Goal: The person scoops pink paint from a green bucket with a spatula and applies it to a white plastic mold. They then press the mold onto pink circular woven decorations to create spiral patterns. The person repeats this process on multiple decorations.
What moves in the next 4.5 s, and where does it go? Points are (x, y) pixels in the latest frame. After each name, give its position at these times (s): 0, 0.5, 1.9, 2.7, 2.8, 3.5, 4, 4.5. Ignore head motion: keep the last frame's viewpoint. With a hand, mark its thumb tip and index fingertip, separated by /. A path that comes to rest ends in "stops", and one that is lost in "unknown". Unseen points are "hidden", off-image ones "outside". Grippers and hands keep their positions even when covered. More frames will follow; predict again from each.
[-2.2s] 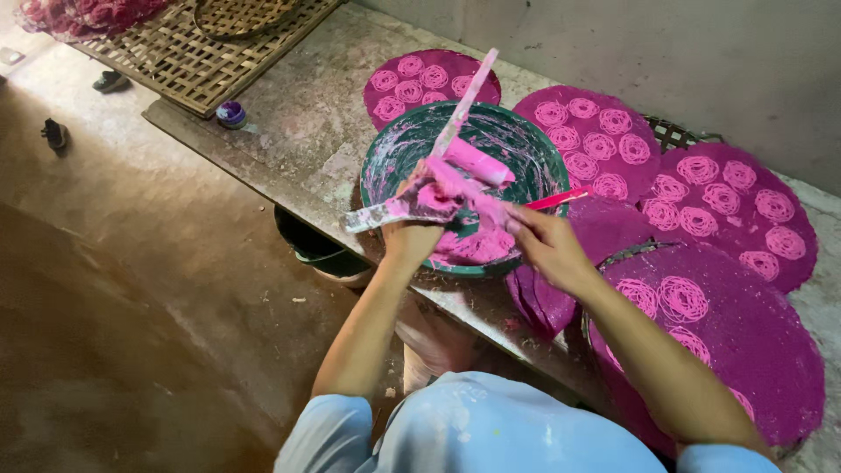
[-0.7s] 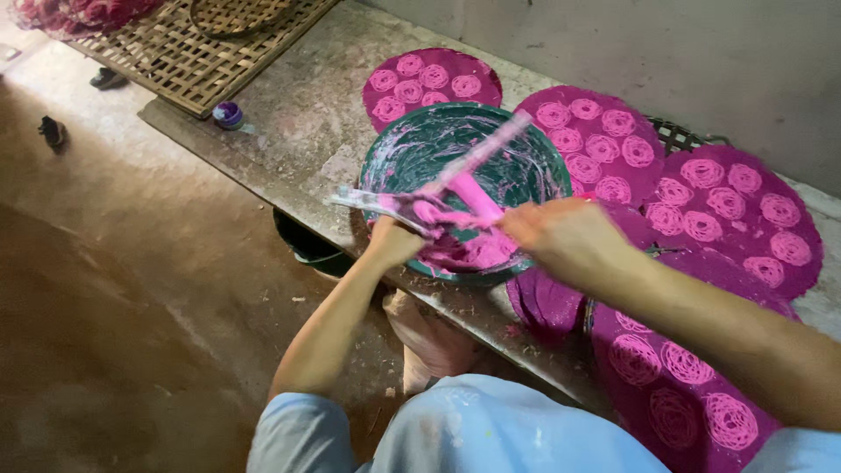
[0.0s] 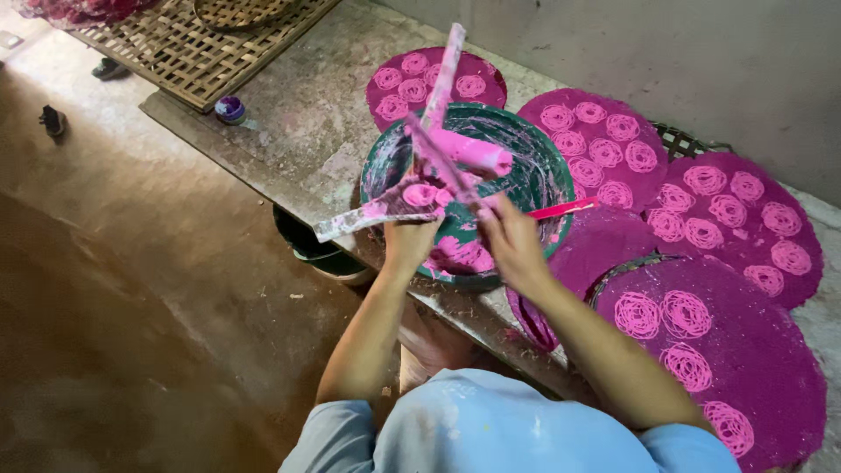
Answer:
wooden dough press mold with plunger: (423, 177) (430, 178) (420, 176) (421, 161) (419, 163) (366, 169) (617, 308) (695, 404)
flat wooden spatula: (447, 168) (448, 169) (460, 206) (476, 196) (466, 210) (497, 228) (532, 265) (532, 265)
left hand: (443, 205)/(429, 178) (447, 211)/(434, 187) (426, 199)/(410, 178) (447, 190)/(445, 180) (449, 193)/(451, 177) (392, 197)/(386, 179) (562, 346)/(581, 322) (674, 430)/(685, 409)
right hand: (487, 216)/(483, 214) (487, 215)/(477, 226) (499, 247)/(487, 224) (499, 238)/(490, 222) (498, 243)/(491, 220) (532, 250)/(528, 239) (766, 272)/(676, 211) outside/(820, 415)

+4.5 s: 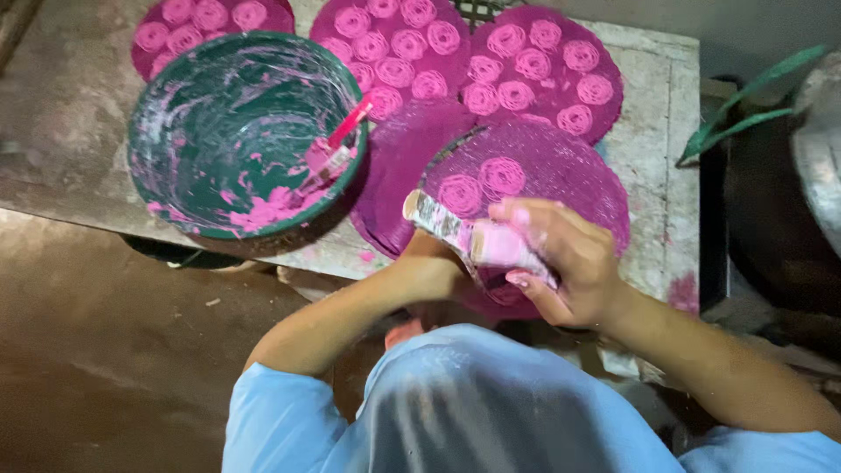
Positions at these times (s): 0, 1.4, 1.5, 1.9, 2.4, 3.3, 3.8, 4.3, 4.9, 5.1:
wooden dough press mold with plunger: (484, 243) (576, 252) (563, 282) (563, 255) (554, 249) (588, 231) (581, 216) (577, 214) (607, 257) (585, 253)
left hand: (494, 272)/(502, 250) (454, 145)/(493, 132) (469, 181)/(523, 153) (470, 182)/(489, 165) (470, 169)/(482, 167) (486, 148)/(512, 136) (497, 145)/(508, 144) (499, 141)/(508, 144) (525, 162)/(546, 162) (512, 166)/(531, 178)
right hand: (517, 279)/(523, 209) (654, 321)/(584, 298) (641, 319)/(580, 317) (631, 291)/(608, 318) (613, 287)/(599, 320) (672, 267)/(640, 300) (636, 248)/(631, 275) (626, 244)/(618, 264) (664, 289)/(637, 324) (632, 293)/(615, 314)

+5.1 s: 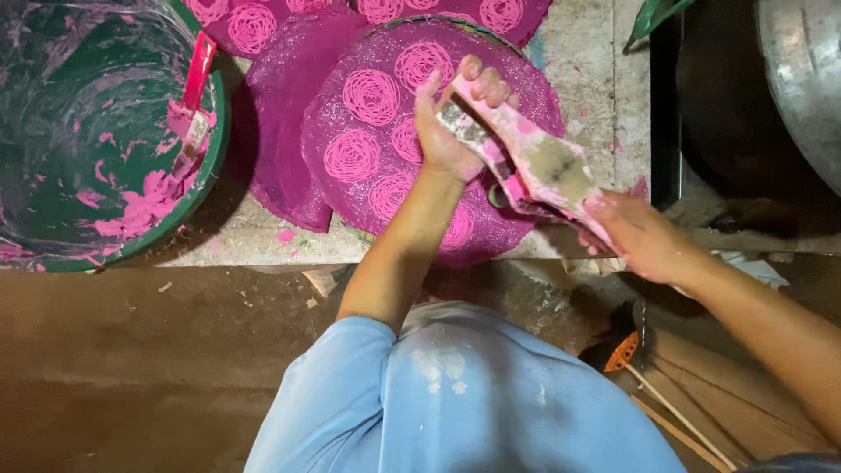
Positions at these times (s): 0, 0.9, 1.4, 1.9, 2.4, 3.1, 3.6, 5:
wooden dough press mold with plunger: (541, 168) (545, 146) (572, 107) (559, 87) (539, 87) (711, 109) (673, 124) (739, 115)
round pink mesh sheet: (286, 116) (286, 116) (286, 116) (286, 116) (286, 116) (286, 116) (284, 87) (492, 45)
left hand: (438, 72)/(464, 84) (444, 51)/(468, 63) outside/(486, 2) outside/(478, 9) outside (304, 209)/(278, 213) (277, 146)/(262, 122) outside
right hand: (598, 203)/(580, 226) (598, 178)/(585, 179) (632, 141)/(612, 158) (612, 124)/(604, 132) (589, 123)/(577, 121) (719, 184)/(651, 149) (696, 179)/(651, 128) (735, 191)/(679, 144)

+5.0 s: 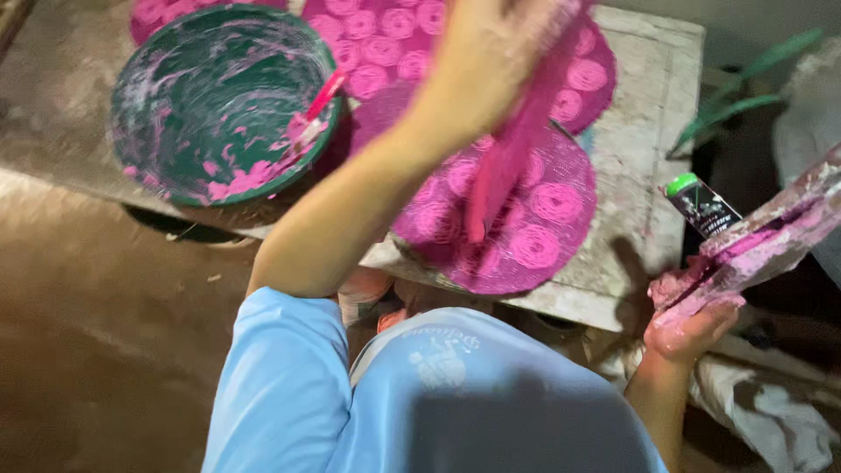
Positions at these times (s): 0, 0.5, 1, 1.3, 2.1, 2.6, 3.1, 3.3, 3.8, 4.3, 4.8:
wooden dough press mold with plunger: (756, 243) (807, 326) (727, 228) (671, 231) (544, 108) (448, 115) (248, 264) (235, 246) (188, 151) (186, 170) (195, 187)
red-handled spatula: (319, 102) (319, 102) (319, 102) (319, 102) (319, 102) (319, 102) (319, 102) (319, 102) (319, 102) (373, 112) (319, 106)
round pink mesh sheet: (523, 131) (503, 202) (495, 189) (491, 186) (481, 174) stops
left hand: (572, 21)/(562, 7) (408, 136)/(400, 130) (424, 104)/(418, 86) (421, 125)/(414, 113) (168, 237)/(184, 212) (168, 229)/(184, 207) (261, 262)/(284, 221) (247, 254)/(274, 225) (163, 186)/(180, 158) (215, 193)/(208, 179) (230, 195)/(221, 182)
right hand: (748, 310)/(701, 259) (787, 386)/(743, 330) (712, 301)/(685, 254) (671, 291)/(649, 249) (561, 170)/(530, 160) (460, 179)/(450, 174) (300, 245)/(301, 200) (272, 223)/(306, 215) (298, 63)/(279, 57) (333, 164)/(330, 142) (320, 115)/(310, 109)

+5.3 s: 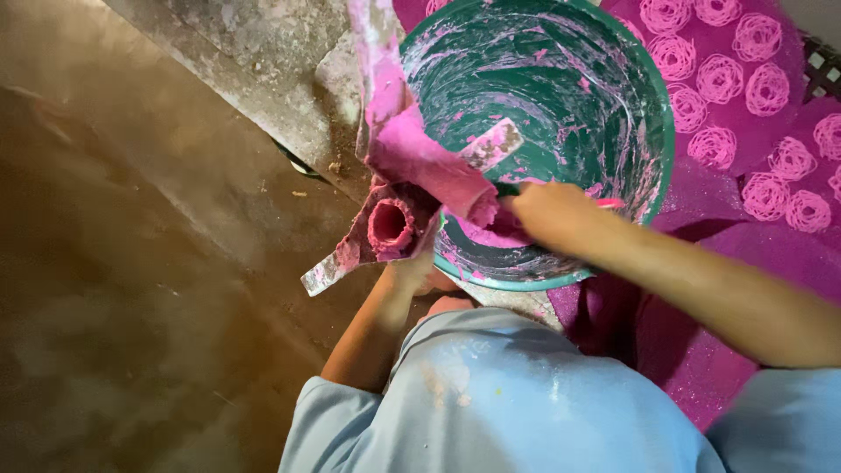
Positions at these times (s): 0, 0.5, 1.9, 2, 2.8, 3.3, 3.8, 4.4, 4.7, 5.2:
wooden dough press mold with plunger: (401, 191) (398, 179) (390, 176) (389, 176) (390, 159) (390, 152) (393, 153) (394, 132) (411, 92) (529, 155)
flat wooden spatula: hidden hidden hidden hidden (565, 206) (533, 181) (551, 193) (541, 207) (595, 134) (540, 204)
red-handled spatula: (559, 204) (569, 197) (525, 119) (539, 134) (630, 125) stops
left hand: (434, 211)/(431, 193) (432, 198)/(431, 181) (423, 199)/(425, 183) (422, 201)/(424, 185) (428, 184)/(427, 177) (427, 177)/(428, 164) (429, 182)/(430, 173) (431, 164)/(417, 150) (430, 120)/(411, 90) (524, 181)/(533, 120)
right hand: (529, 223)/(526, 215) (560, 215)/(543, 201) (506, 136)/(499, 135) (519, 166)/(504, 165) (600, 209)/(594, 195) (557, 188)/(545, 170) (589, 221)/(568, 205) (569, 223)/(552, 221) (681, 157)/(644, 149) (601, 226)/(575, 198)

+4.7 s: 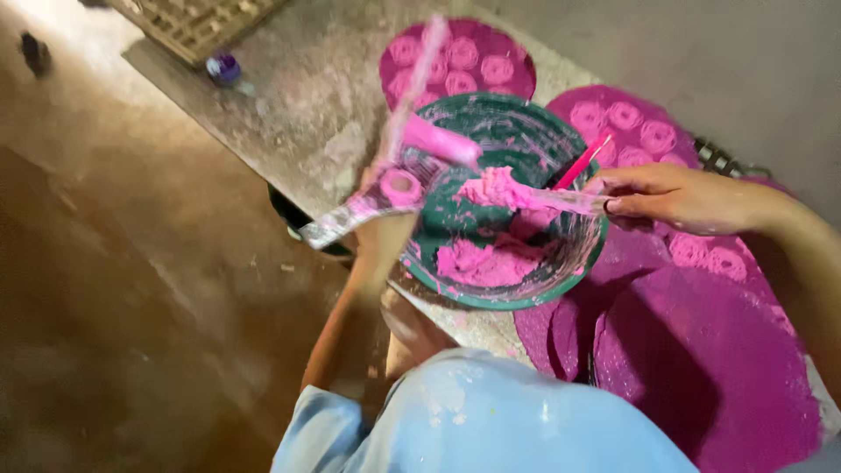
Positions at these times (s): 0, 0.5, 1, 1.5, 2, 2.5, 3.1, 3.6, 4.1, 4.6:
wooden dough press mold with plunger: (405, 168) (493, 212) (456, 193) (446, 203) (454, 240) (516, 267) outside (747, 434) (715, 450) (707, 429)
flat wooden spatula: (539, 197) (500, 237) (498, 259) (485, 271) (470, 280) (511, 295) (560, 311) stops
left hand: (418, 189)/(404, 167) (491, 232)/(494, 186) (464, 213)/(432, 160) (453, 223)/(438, 171) (443, 248)/(446, 214) (483, 310)/(492, 309) (683, 454)/(711, 436) outside/(743, 420) (646, 330)/(686, 330) (627, 311)/(636, 318)
right hand: (602, 214)/(577, 211) (548, 257)/(527, 237) (534, 297)/(517, 257) (531, 307)/(519, 271) (532, 311)/(514, 276) (638, 307)/(599, 228) outside outside/(809, 458) outside outside

